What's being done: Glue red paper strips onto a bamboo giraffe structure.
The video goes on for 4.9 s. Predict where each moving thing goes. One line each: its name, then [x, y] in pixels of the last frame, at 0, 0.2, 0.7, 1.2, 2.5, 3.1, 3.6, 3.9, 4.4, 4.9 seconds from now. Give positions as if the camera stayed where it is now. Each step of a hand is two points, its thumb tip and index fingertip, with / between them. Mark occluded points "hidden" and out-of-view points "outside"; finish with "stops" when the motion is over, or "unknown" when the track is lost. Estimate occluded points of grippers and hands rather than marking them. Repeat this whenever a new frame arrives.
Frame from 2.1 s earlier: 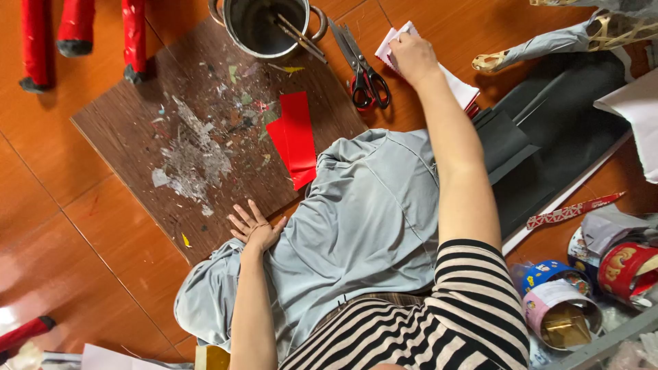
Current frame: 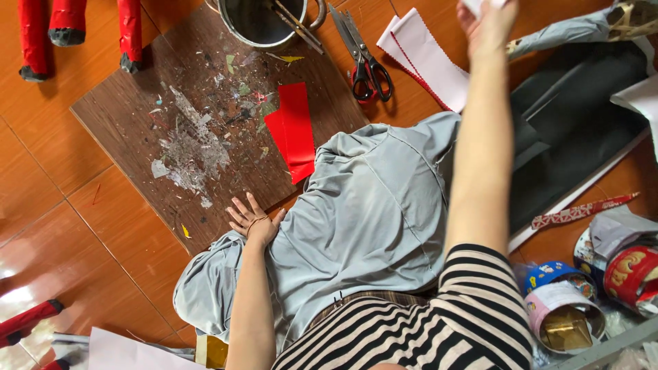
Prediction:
long stack of white-backed paper strips: [483, 4] [460, 8] [462, 37] stops
small bundle of serrated red-and-white paper strips: [424, 60] [424, 60] [424, 60] [415, 141] [449, 358] [377, 195] [212, 268] [185, 318] outside outside
curled stack of white-backed paper strips: hidden hidden hidden [421, 64] [402, 129] [413, 77] [447, 85] stops
black-handled pinking shears: [365, 59] [365, 59] [365, 59] [365, 59] [365, 59] [365, 59] [380, 66] [392, 113] [384, 294] [384, 294]
left hand: [287, 212]/[245, 193] [287, 211]/[246, 192] [291, 212]/[250, 193] [293, 212]/[255, 192] [388, 199]/[392, 182] [318, 209]/[317, 199] [186, 284]/[176, 274] [166, 312]/[154, 300] [154, 366]/[127, 331] [176, 349]/[146, 320]
right hand: [458, 0]/outside [467, 23]/[502, 11] [427, 34]/[416, 8] [457, 64]/[454, 60] [414, 196]/[413, 189] [436, 90]/[445, 55] [374, 71]/[382, 62] [394, 53]/[402, 50] [377, 66]/[381, 52] [371, 35]/[374, 40]

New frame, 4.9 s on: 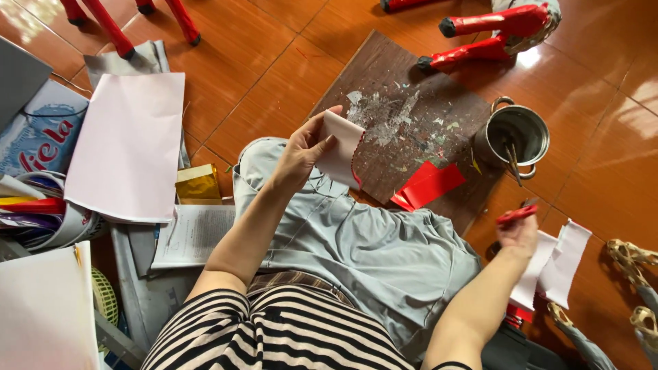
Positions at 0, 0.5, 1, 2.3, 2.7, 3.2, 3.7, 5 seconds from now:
small bundle of serrated red-and-white paper strips: [340, 149] [357, 202] [345, 205] [333, 176] [332, 187] [330, 185] [338, 212] [312, 201]
red-handled scissors: [517, 213] [420, 234] [390, 222] [377, 283] [390, 283] [395, 284] [377, 263] [354, 280]
left hand: [334, 138]/[339, 110] [355, 193]/[372, 162] [341, 195]/[362, 167] [332, 178]/[338, 139] [334, 187]/[345, 148] [334, 186]/[345, 148] [336, 217]/[360, 195] [320, 182]/[329, 188]
right hand: [524, 207]/[518, 211] [388, 230]/[411, 208] [354, 220]/[375, 195] [368, 292]/[361, 257] [381, 292]/[360, 264] [390, 303]/[360, 271] [390, 277]/[345, 265] [327, 285]/[331, 262]

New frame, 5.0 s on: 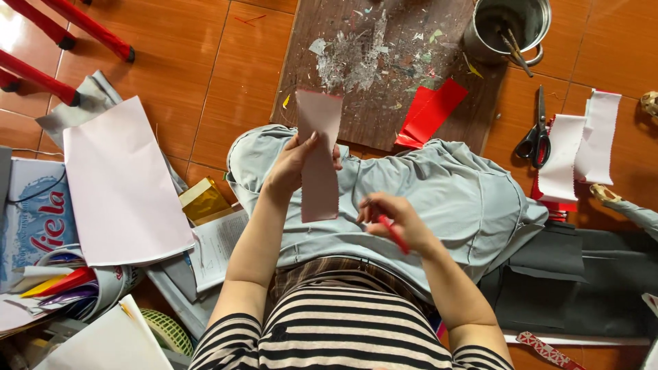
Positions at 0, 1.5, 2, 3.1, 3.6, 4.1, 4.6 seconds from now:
small bundle of serrated red-and-white paper strips: [319, 154] [315, 131] [367, 137] [407, 137] stops
red-handled scissors: [385, 223] [445, 107] [518, 135] stops
bamboo giraffe with red legs: outside outside outside outside outside [178, 25] [191, 54]
left hand: [315, 133]/[327, 136] [321, 120]/[333, 124] [367, 109]/[385, 121] [353, 99]/[354, 112] [333, 120]/[336, 120] [204, 150]/[218, 126] [232, 173]/[224, 150]
right hand: [364, 232]/[360, 208] [443, 119]/[446, 120] [414, 127]/[412, 122] outside outside [287, 130]/[297, 99] [291, 153]/[301, 119]

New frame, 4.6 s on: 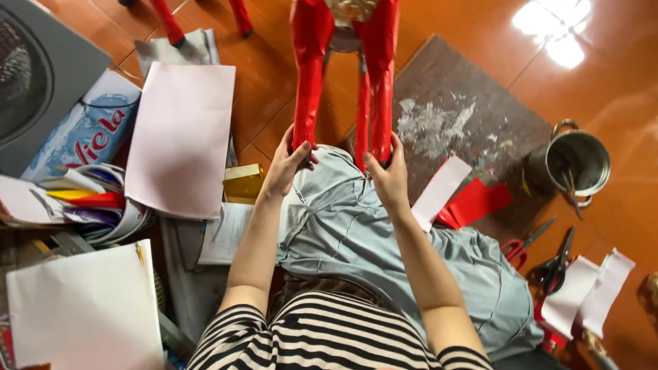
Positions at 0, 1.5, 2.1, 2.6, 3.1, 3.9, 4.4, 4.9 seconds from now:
small bundle of serrated red-and-white paper strips: [440, 192] [465, 178] [494, 170] stops
bamboo giraffe with red legs: [344, 31] [360, 5] stops
thin wooden glue brush: [572, 192] [572, 192] [589, 173] [549, 169] [509, 194] [459, 176] [426, 220] [459, 215]
left hand: [307, 144]/[304, 122] [421, 208]/[413, 191] [408, 185]/[405, 182] [397, 186]/[398, 180] [403, 183]/[406, 174] [407, 195]/[409, 197] [415, 185]/[419, 191] [410, 181]/[414, 187]
right hand: [366, 154]/[387, 131] [419, 232]/[416, 219] [584, 193]/[590, 188] [534, 188]/[527, 186] [518, 196]/[505, 191] [454, 211]/[459, 196] [430, 253]/[432, 243] [453, 247]/[458, 234]

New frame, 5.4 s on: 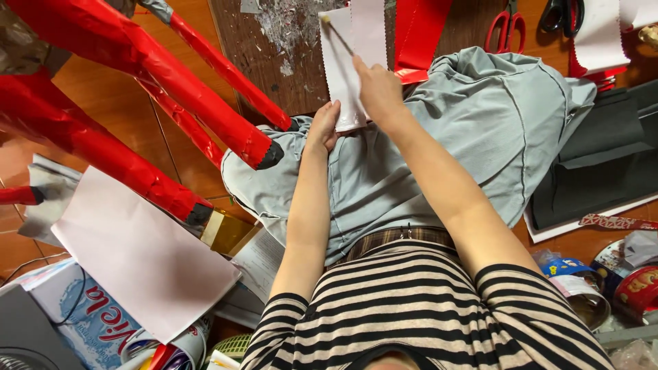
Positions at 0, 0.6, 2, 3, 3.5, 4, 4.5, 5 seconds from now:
bamboo giraffe with red legs: [67, 46] [67, 46] [67, 46] [67, 46] [32, 37] [29, 43] [6, 55] [37, 75]
thin wooden glue brush: [342, 43] [352, 49] outside stops
red paper strip with white back: [340, 70] [343, 70] [107, 94] [50, 56] [60, 56] [58, 60] [6, 57] [36, 72]
left hand: [338, 100]/[347, 99] [335, 111]/[337, 102] [46, 197]/[55, 199] [5, 133]/[10, 126] outside/[5, 79] outside [82, 166]/[48, 138] [121, 161]/[75, 144]
right hand: [369, 77]/[357, 55] [378, 81]/[369, 57] [167, 36]/[150, 22] outside/[61, 9] [68, 5]/outside [50, 12]/outside [155, 125]/[138, 71] [173, 147]/[156, 95]

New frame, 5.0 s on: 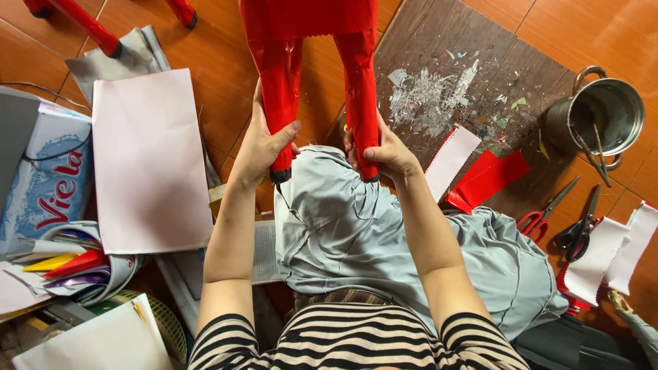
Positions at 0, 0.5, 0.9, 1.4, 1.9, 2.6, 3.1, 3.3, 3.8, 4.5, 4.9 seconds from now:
bamboo giraffe with red legs: [311, 21] [328, 28] outside stops
thin wooden glue brush: [599, 151] [599, 151] [603, 141] [607, 129] [580, 136] [489, 161] [427, 98] [426, 131] [416, 184] [428, 94] [429, 92]
red paper strip with white back: [308, 16] outside outside stops
red paper strip with white back: hidden hidden hidden hidden [428, 131] [410, 119] [408, 123] [403, 124] [403, 119] [400, 117] [404, 110]
left hand: [300, 124]/[264, 76] [277, 150]/[299, 147] [416, 174]/[416, 171] [423, 180]/[420, 164] [399, 154]/[404, 145] [397, 152]/[396, 141] [397, 158]/[396, 149] [394, 158]/[399, 154] [390, 148]/[397, 149] [392, 149]/[397, 151] [389, 154]/[396, 142]
right hand: [367, 156]/[357, 99] [408, 150]/[404, 125] [452, 168]/[447, 156] [584, 144]/[596, 135] [553, 156]/[562, 152] [496, 154]/[489, 146] [443, 139]/[435, 119] [442, 169]/[435, 150] [428, 221]/[426, 207] [428, 131]/[427, 116] [430, 128]/[429, 115]

